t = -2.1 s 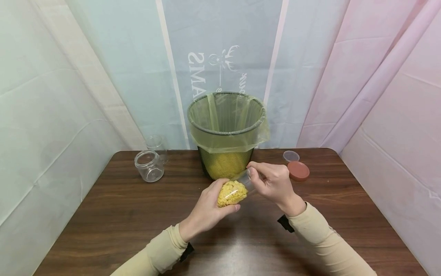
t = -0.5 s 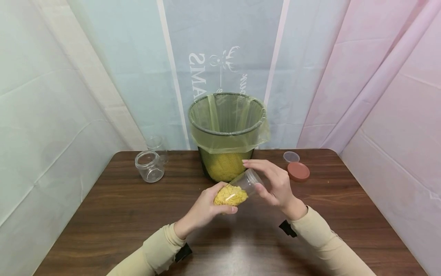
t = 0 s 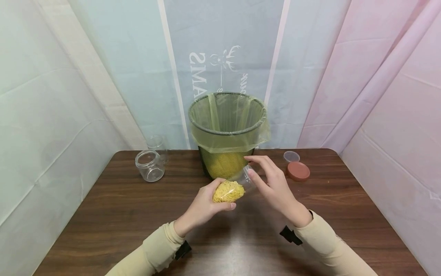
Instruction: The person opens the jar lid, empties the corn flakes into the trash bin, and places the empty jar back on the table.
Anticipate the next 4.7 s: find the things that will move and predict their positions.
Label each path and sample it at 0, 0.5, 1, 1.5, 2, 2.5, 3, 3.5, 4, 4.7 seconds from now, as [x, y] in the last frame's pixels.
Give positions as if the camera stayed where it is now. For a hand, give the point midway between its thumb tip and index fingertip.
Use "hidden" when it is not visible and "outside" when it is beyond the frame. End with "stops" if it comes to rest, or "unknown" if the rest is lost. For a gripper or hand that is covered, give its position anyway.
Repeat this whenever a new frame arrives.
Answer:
right hand: [250, 166] [248, 171] [248, 175] [251, 179] [254, 167] [250, 164] [250, 168] stops

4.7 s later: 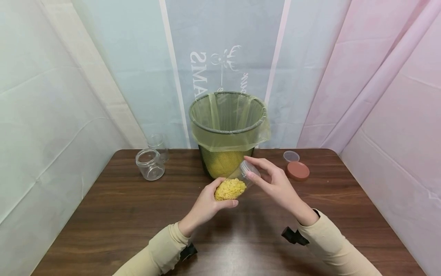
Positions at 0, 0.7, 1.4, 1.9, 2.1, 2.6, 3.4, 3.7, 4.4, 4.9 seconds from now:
tall clear plastic jar: [234, 186] [234, 189] [235, 187] [233, 183] [228, 179] [220, 175] [209, 173] [207, 173] [201, 174] [198, 174]
clear plastic screw lid: [250, 170] [249, 172] [254, 168] [264, 168] [269, 169] [278, 172] [288, 178] [291, 182] [296, 185] [300, 186]
left hand: [239, 194] [239, 200] [241, 198] [238, 195] [235, 191] [228, 187] [217, 183] [215, 183] [209, 183] [206, 183]
right hand: [250, 167] [249, 172] [254, 167] [264, 168] [269, 169] [278, 172] [288, 180] [292, 183] [298, 186] [302, 187]

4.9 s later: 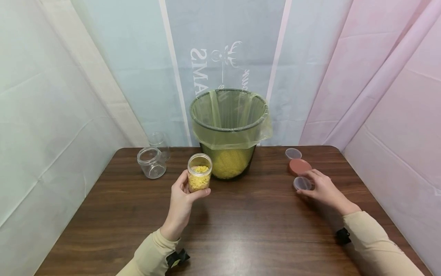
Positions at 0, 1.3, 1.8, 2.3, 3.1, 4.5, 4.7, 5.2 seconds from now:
tall clear plastic jar: [199, 172] [197, 173] [198, 172] [198, 170] [196, 160] [199, 149] [198, 146] [197, 139]
left hand: [208, 181] [206, 181] [206, 182] [206, 179] [208, 169] [208, 158] [208, 155] [206, 149]
right hand: [304, 185] [309, 185] [308, 186] [309, 182] [304, 156] [278, 120] [275, 117] [267, 115]

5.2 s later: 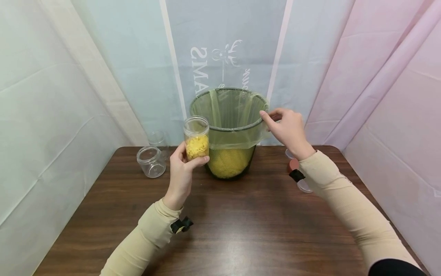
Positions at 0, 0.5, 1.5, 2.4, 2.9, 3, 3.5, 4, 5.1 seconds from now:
tall clear plastic jar: [197, 139] [197, 132] [197, 113] [198, 106] [199, 103] [200, 104] [200, 104] [200, 106] [199, 108]
left hand: [206, 149] [203, 142] [198, 122] [194, 111] [193, 107] [193, 106] [188, 102] [188, 102] [190, 106]

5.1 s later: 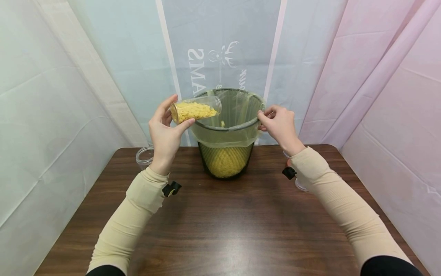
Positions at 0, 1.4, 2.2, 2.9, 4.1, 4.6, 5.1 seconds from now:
left hand: [187, 107] [185, 103] [183, 100] [182, 97] [183, 95] [184, 97] [186, 99]

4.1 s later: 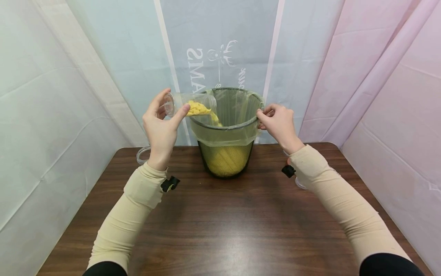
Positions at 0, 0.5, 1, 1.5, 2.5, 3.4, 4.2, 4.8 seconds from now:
left hand: [182, 95] [183, 97] [185, 99] [186, 102] [188, 99] [186, 94] [187, 87] unknown

